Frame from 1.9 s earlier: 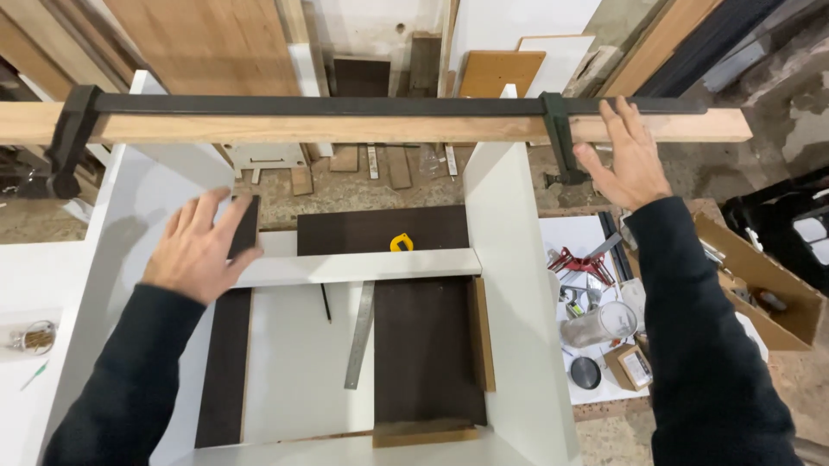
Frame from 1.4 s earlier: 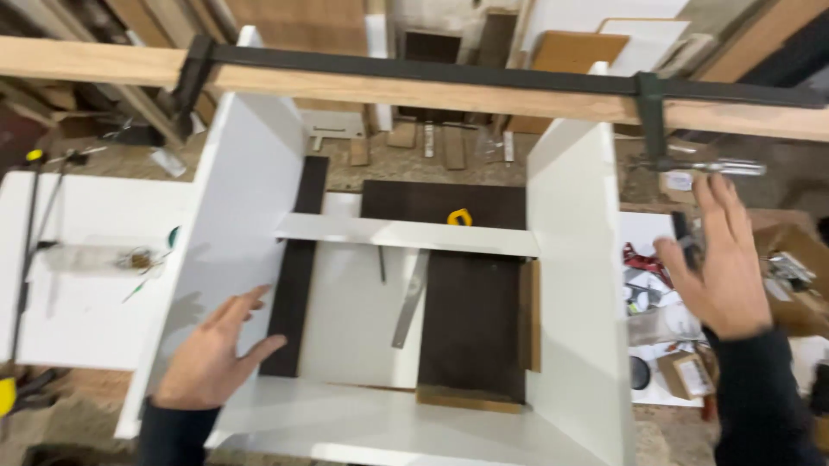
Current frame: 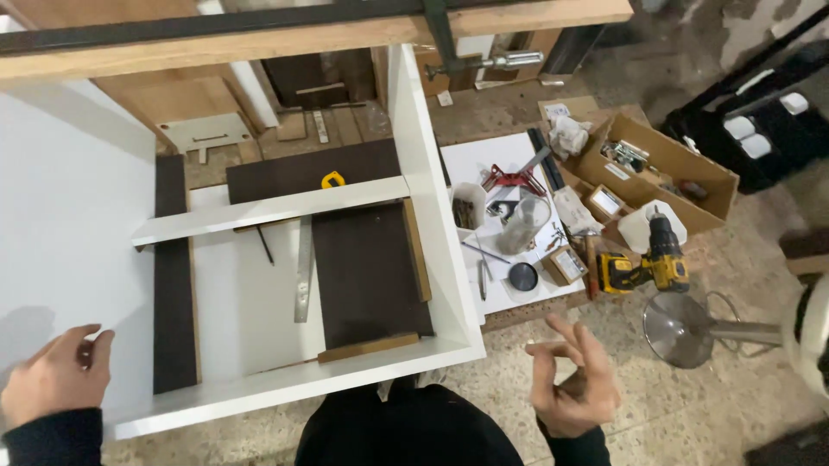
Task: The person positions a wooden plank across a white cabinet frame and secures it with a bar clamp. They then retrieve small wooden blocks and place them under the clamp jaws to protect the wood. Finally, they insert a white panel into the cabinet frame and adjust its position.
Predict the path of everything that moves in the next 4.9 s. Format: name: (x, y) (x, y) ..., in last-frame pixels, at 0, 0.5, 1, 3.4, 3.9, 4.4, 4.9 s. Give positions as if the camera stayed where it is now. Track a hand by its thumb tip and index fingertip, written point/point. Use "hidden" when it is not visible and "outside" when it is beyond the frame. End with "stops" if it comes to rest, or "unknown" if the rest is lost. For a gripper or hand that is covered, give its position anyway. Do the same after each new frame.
left hand: (102, 336)/(89, 340) (127, 316)/(119, 316) (99, 335)/(89, 336) (432, 439)/(441, 413) (718, 425)/(759, 405) outside outside

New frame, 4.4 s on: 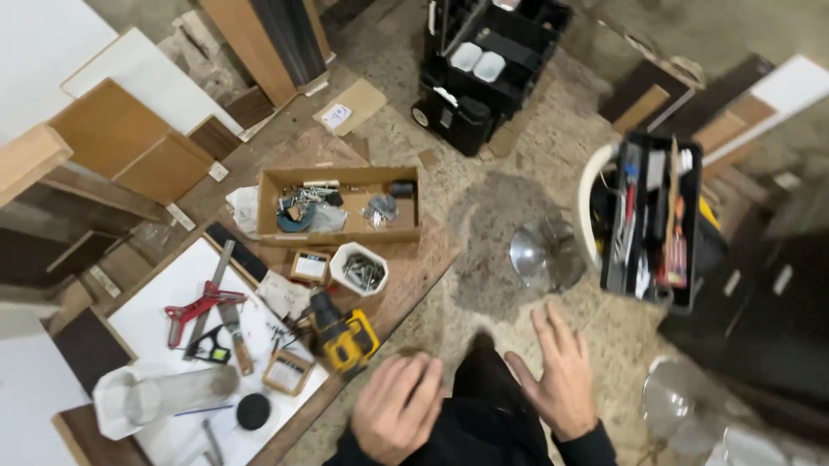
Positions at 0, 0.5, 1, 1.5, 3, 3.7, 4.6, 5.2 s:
small folded cardboard pad: hidden (425, 157) (425, 157) (425, 157) (377, 127) outside outside outside
long brown cardboard strip: hidden (359, 169) (359, 169) (359, 169) (357, 161) (415, 56) outside outside
left hand: (439, 384)/(435, 360) (484, 185)/(473, 165) (436, 82)/(422, 77) (385, 175)/(378, 183) (371, 178)/(363, 180) (409, 52)/(397, 53) outside outside
right hand: (508, 354)/(537, 310) (533, 171)/(531, 146) (447, 128)/(445, 118) (420, 138)/(420, 133) (377, 122)/(378, 122) outside outside outside

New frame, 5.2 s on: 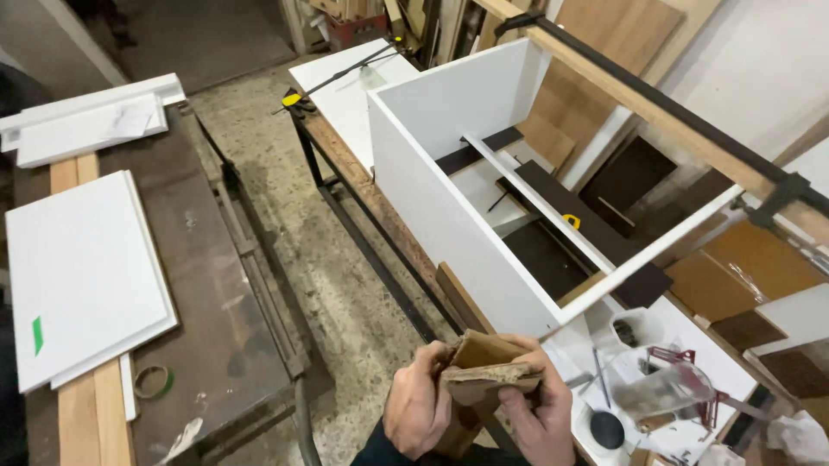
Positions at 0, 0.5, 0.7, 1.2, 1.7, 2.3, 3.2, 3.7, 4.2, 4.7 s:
long black bar clamp with green jaw: (674, 106) (674, 106) (674, 106) (674, 106) (674, 106) (674, 106) (674, 106) (674, 106) (661, 136) (661, 109)
small folded cardboard pad: (490, 383) (436, 160) (447, 113) (497, 18) (515, 35) (514, 46) (513, 50) (501, 54) stops
long brown cardboard strip: (482, 352) (400, 154) (396, 107) (544, 116) (529, 99) (530, 211) (472, 211) stops
left hand: (445, 382)/(453, 363) (416, 135)/(426, 108) (427, 74)/(439, 64) (491, 2)/outside (505, 38)/(502, 30) (510, 48)/(509, 20) (507, 53)/(507, 23) (495, 59)/(493, 32) (497, 56)/(498, 35) (493, 59)/(498, 39)
right hand: (503, 384)/(504, 371) (442, 150)/(457, 145) (453, 116)/(473, 111) (569, 104)/(605, 90) (530, 103)/(552, 88) (499, 204)/(500, 200) (513, 168)/(528, 156) (756, 208)/(788, 209) (759, 176)/(787, 170) (533, 204)/(551, 209)

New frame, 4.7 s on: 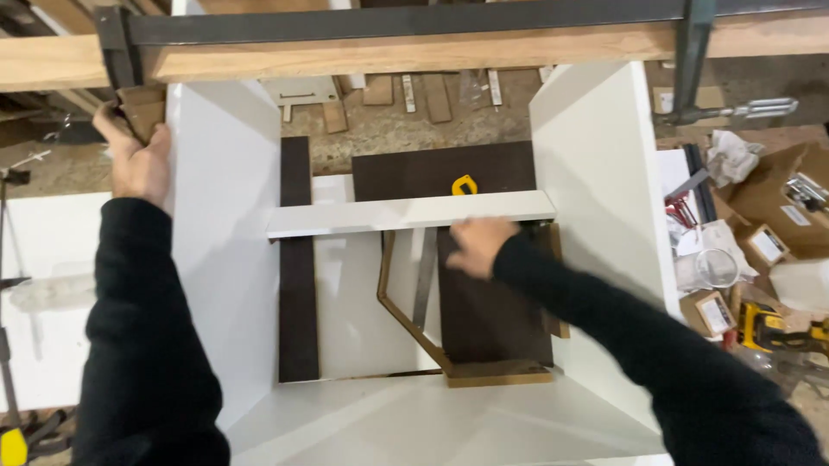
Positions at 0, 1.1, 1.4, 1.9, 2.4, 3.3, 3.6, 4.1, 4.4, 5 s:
small folded cardboard pad: (143, 110) (155, 108) (160, 109) (146, 105) stops
long brown cardboard strip: (387, 303) (422, 260) (428, 263) (381, 263) (737, 120) (680, 136) (696, 176) (679, 171) (657, 148) (656, 152)
left hand: (157, 135)/(114, 101) (169, 125)/(130, 99) (172, 125)/(133, 99) (165, 123)/(137, 98) (163, 126)/(133, 101) (149, 122)/(125, 112) (143, 112)/(106, 117) (142, 117)/(114, 124) (143, 112)/(118, 120) (148, 117)/(116, 119)
right hand: (451, 263)/(465, 238) (426, 294)/(424, 277) (427, 296)/(427, 287) (407, 281)/(403, 265) (771, 85)/(809, 92) (681, 116)/(718, 103) (701, 122)/(742, 100) (663, 100)/(680, 67) (668, 75)/(690, 79) (669, 81)/(691, 70)

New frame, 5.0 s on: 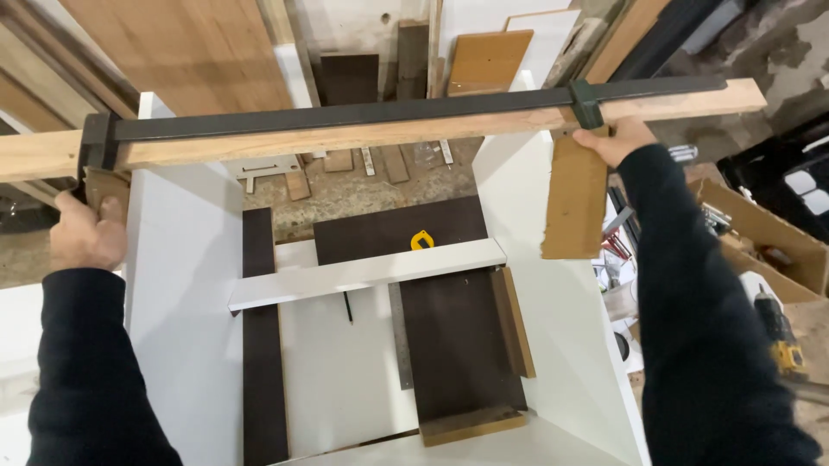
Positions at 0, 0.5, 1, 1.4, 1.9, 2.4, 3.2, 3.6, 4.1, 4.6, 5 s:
long black bar clamp with green jaw: (414, 107) (400, 110) (395, 109) (393, 108) (399, 105) (398, 109) (399, 103) (393, 100) (389, 103) (393, 100) (397, 96)
small folded cardboard pad: (108, 192) (104, 188) (100, 188) (102, 189) (109, 191) (107, 189) hidden hidden (106, 196) (124, 189) (135, 184)
long brown cardboard strip: (575, 195) (619, 185) (587, 202) (564, 152) (565, 143) (564, 142) (563, 134) stops
left hand: (110, 200)/(76, 204) (101, 210)/(70, 211) (103, 201)/(68, 200) (98, 211)/(61, 207) (122, 209)/(98, 197) (121, 203)/(94, 195) (91, 160)/(114, 168) (112, 172)/(126, 172) (97, 173)/(126, 171) (109, 166)/(130, 167) (105, 160)/(129, 155)
right hand: (572, 139)/(588, 129) (602, 117)/(640, 110) (560, 136)/(592, 130) (568, 128)/(595, 130) (574, 130)/(588, 136) (565, 128)/(585, 133) (567, 133)/(565, 128) (562, 137)/(558, 133) (564, 130)/(555, 127) (564, 128)/(554, 131) (562, 129)/(565, 126)

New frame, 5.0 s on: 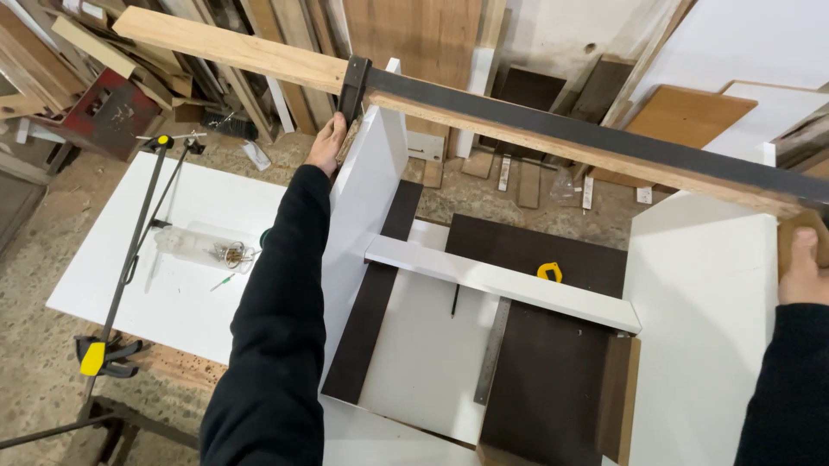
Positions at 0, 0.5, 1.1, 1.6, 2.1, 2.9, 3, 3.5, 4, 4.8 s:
long black bar clamp with green jaw: (596, 136) (606, 142) (616, 139) (612, 137) (611, 136) (612, 140) (611, 140) (616, 135) (608, 140) (614, 144)
long light wooden plank: (486, 128) (486, 128) (486, 128) (486, 128) (486, 128) (486, 128) (486, 128) (486, 128) (621, 123) (610, 127)
left hand: (339, 114)/(352, 115) (345, 107)/(355, 109) (349, 123)/(346, 119) (350, 126)/(341, 121) (350, 129)/(344, 127) (343, 126)/(333, 121) (339, 129)/(333, 131) (337, 133)/(332, 119) (329, 126)/(324, 139) (328, 129)/(324, 136)
right hand: (801, 238)/(802, 235) (806, 243)/(802, 236) (799, 230)/outside (798, 227)/outside (797, 238)/(818, 235) (796, 238)/(810, 242) (794, 233)/(810, 239) outside outside (810, 252)/outside

